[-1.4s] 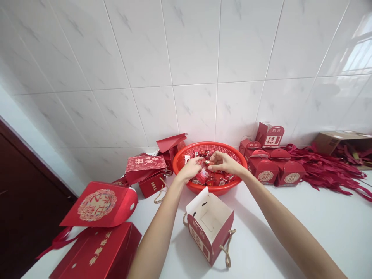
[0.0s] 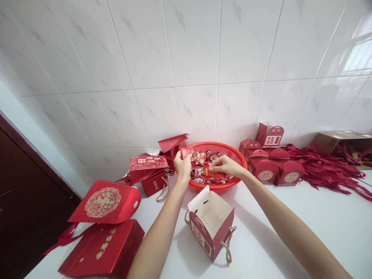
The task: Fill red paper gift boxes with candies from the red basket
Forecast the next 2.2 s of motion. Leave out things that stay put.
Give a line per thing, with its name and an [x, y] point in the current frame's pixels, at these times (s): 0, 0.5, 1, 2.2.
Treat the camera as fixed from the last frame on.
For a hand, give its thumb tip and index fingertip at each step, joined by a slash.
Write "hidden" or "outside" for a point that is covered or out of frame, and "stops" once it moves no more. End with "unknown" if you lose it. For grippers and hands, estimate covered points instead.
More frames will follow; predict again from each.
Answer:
red gift box with tan rope handles: [210, 223] [210, 223] [210, 223] [220, 226]
handful of red wrapped candies: [195, 158] [188, 157] [209, 162] hidden
left hand: [190, 154]/[189, 154] [185, 152]/[182, 152] [210, 156]/[208, 150] [208, 229]/[212, 218]
right hand: [206, 169]/[210, 172] [215, 186]/[215, 190] [231, 207]/[225, 202] [231, 213]/[224, 196]

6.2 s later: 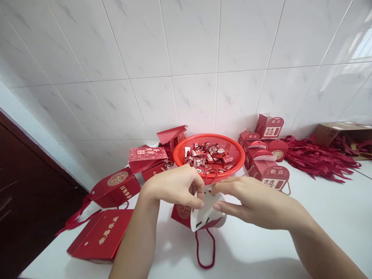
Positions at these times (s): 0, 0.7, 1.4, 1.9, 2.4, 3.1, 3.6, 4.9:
red gift box with gold emblem and red cord: [199, 211] [209, 227] [213, 225] [210, 224] [207, 214] stops
left hand: [199, 207]/[199, 208] [199, 221]/[199, 222] [199, 203]/[206, 204] [202, 224]/[208, 203] [197, 212]/[209, 186] [208, 172]/[210, 167] [210, 165]/[208, 164] [209, 151]/[206, 152]
right hand: [215, 204]/[213, 203] [227, 221]/[230, 206] [223, 266]/[219, 211] [213, 224]/[228, 214] [226, 205]/[218, 187] [213, 155]/[214, 152] [213, 153]/[214, 151] [208, 153]/[206, 152]

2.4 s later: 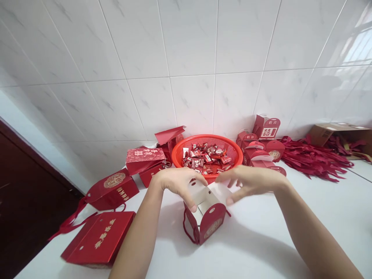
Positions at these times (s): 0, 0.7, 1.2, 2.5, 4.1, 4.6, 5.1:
left hand: [196, 213]/[207, 187] [206, 173]/[208, 168] [209, 166]/[206, 164] [208, 152]/[204, 153] [202, 152]/[202, 151] stops
right hand: [224, 206]/[216, 188] [212, 156]/[212, 153] [211, 154]/[212, 151] [207, 154]/[205, 153] unknown

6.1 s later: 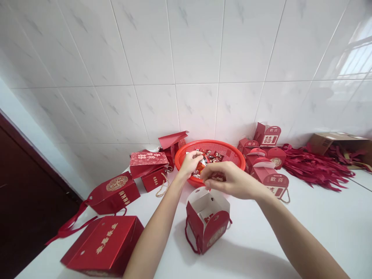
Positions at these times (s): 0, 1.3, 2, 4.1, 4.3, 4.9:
red gift box with gold emblem and red cord: [208, 222] [215, 218] [215, 222] hidden hidden hidden
red gift box with gold lettering: [103, 246] [103, 246] [103, 246] [103, 246] [103, 246] [154, 237]
handful of red wrapped candies: [199, 166] [218, 210] hidden hidden hidden hidden
left hand: [205, 156]/[204, 156] [208, 208]/[210, 194] [215, 220]/[212, 205] [198, 187]/[198, 186] [126, 206]/[129, 199] [161, 205]/[167, 179]
right hand: [206, 183]/[203, 186] [229, 204]/[228, 196] [218, 222]/[222, 206] [236, 165]/[232, 161] [230, 183]/[225, 181] [219, 201]/[211, 196]

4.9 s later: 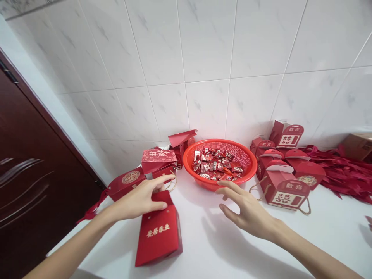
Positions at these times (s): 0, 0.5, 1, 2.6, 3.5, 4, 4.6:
red gift box with gold lettering: [159, 230] [223, 221] [218, 220] [221, 215] stops
left hand: [166, 202]/[174, 177] [215, 223]/[214, 228] [208, 235]/[209, 222] [211, 180]/[214, 172] [210, 180]/[209, 174] [213, 161]/[214, 160] [216, 152]/[219, 152]
right hand: [224, 204]/[216, 197] [224, 216]/[219, 212] [231, 245]/[227, 212] [219, 161]/[219, 159] [217, 167]/[216, 167] [214, 154]/[214, 152] [212, 155]/[211, 154]

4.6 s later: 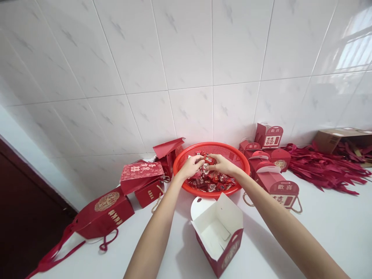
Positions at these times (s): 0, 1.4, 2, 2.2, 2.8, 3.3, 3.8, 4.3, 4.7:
handful of red wrapped candies: [209, 165] [218, 161] [216, 162] [217, 162] [218, 160] [217, 159] [220, 168] [218, 239] [218, 239]
left hand: [206, 160]/[209, 159] [196, 188]/[204, 182] [204, 160]/[202, 163] [204, 158]/[201, 164] [199, 177]/[202, 176] [195, 184]/[198, 178] [209, 177]/[208, 165] [206, 200]/[206, 199] [203, 235]/[207, 206]
right hand: [202, 164]/[201, 162] [214, 149]/[212, 151] [211, 153]/[209, 155] [211, 152]/[210, 153] [214, 150]/[213, 150] [212, 151]/[213, 153] [218, 166]/[218, 167] [211, 197]/[211, 203] [219, 204]/[220, 199]

